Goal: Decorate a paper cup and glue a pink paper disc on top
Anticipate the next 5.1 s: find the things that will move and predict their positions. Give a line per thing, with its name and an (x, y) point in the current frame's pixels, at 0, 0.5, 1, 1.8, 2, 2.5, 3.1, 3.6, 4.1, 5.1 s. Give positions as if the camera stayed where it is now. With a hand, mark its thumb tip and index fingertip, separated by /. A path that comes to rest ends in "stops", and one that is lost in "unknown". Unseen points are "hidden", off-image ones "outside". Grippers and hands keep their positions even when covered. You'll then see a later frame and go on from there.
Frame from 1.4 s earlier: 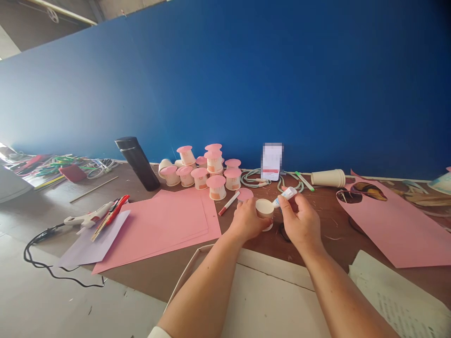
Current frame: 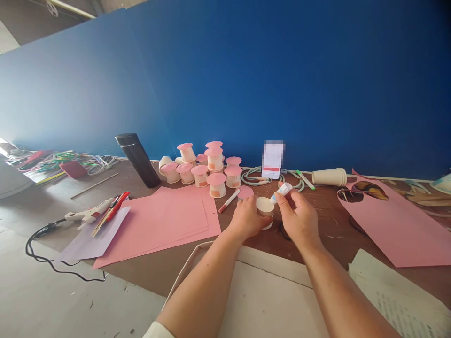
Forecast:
white glue tube: (282, 192) (285, 194) (284, 194) (289, 193) (289, 193) (291, 193) (290, 194) (293, 194) (288, 194) (288, 194)
left hand: (271, 219)/(260, 204) (272, 220)/(261, 202) (275, 225)/(253, 189) (272, 222)/(259, 189) (272, 222)/(260, 189) (272, 222)/(260, 190) (275, 222)/(262, 206) (272, 224)/(266, 207) (281, 226)/(261, 203) (274, 223)/(264, 205)
right hand: (276, 192)/(278, 185) (280, 191)/(281, 188) (279, 193)/(279, 186) (283, 192)/(283, 186) (284, 193)/(285, 185) (286, 192)/(287, 185) (285, 192)/(285, 187) (290, 192)/(291, 187) (284, 193)/(283, 192) (283, 194)/(283, 187)

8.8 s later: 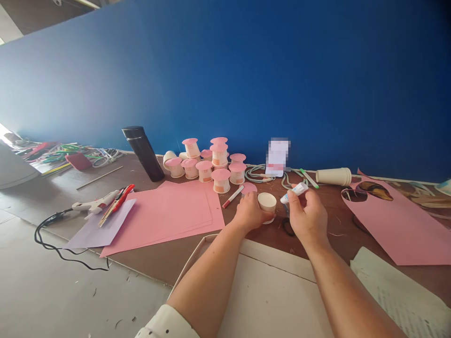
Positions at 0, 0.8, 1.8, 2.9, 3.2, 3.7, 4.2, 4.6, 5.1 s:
white glue tube: (295, 192) (292, 192) (292, 194) (287, 195) (283, 196) (290, 194) (282, 197) (288, 194) (289, 194)
right hand: (289, 191)/(290, 188) (287, 191)/(288, 187) (286, 193)/(287, 190) (281, 193)/(283, 191) (278, 195)/(280, 192) (284, 194)/(287, 192) (277, 194)/(281, 196) (283, 194)/(285, 192) (284, 195)/(285, 191)

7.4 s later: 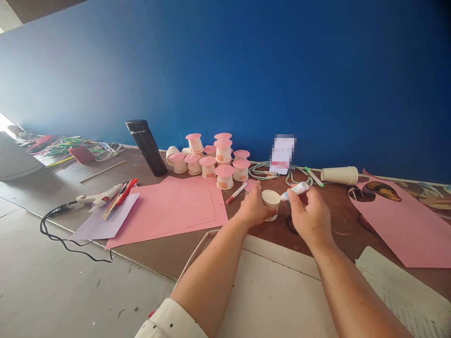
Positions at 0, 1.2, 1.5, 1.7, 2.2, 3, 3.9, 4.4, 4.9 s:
left hand: (278, 213)/(260, 181) (275, 213)/(262, 187) (274, 214)/(263, 188) (275, 213)/(265, 188) (276, 214)/(263, 186) (280, 216)/(261, 186) (279, 216)/(265, 189) (274, 214)/(264, 188) (280, 214)/(262, 197)

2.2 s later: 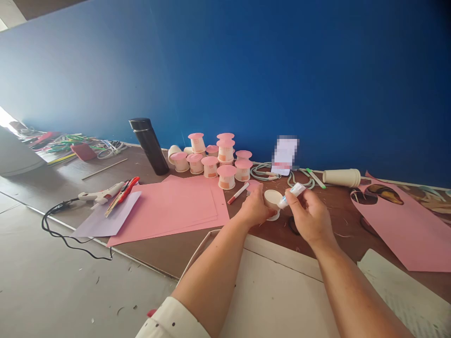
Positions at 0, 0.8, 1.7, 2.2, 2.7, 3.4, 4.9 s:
left hand: (278, 215)/(265, 187) (282, 217)/(263, 186) (281, 216)/(267, 189) (276, 215)/(266, 189) (282, 215)/(264, 197) stops
right hand: (286, 191)/(287, 192) (290, 190)/(293, 191) (290, 191)/(296, 194) (291, 190)/(294, 191) (291, 191)/(296, 195) (289, 188)/(294, 196) (289, 189)/(300, 193)

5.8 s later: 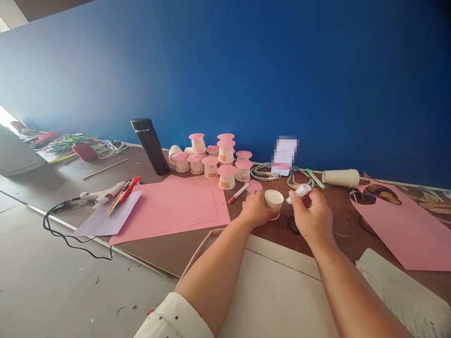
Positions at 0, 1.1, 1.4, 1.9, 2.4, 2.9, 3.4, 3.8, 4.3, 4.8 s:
right hand: (291, 191)/(293, 188) (287, 191)/(289, 186) (286, 192)/(288, 187) (290, 187)/(295, 199) (295, 184)/(297, 195) (292, 185)/(297, 194) (290, 187)/(296, 198) stops

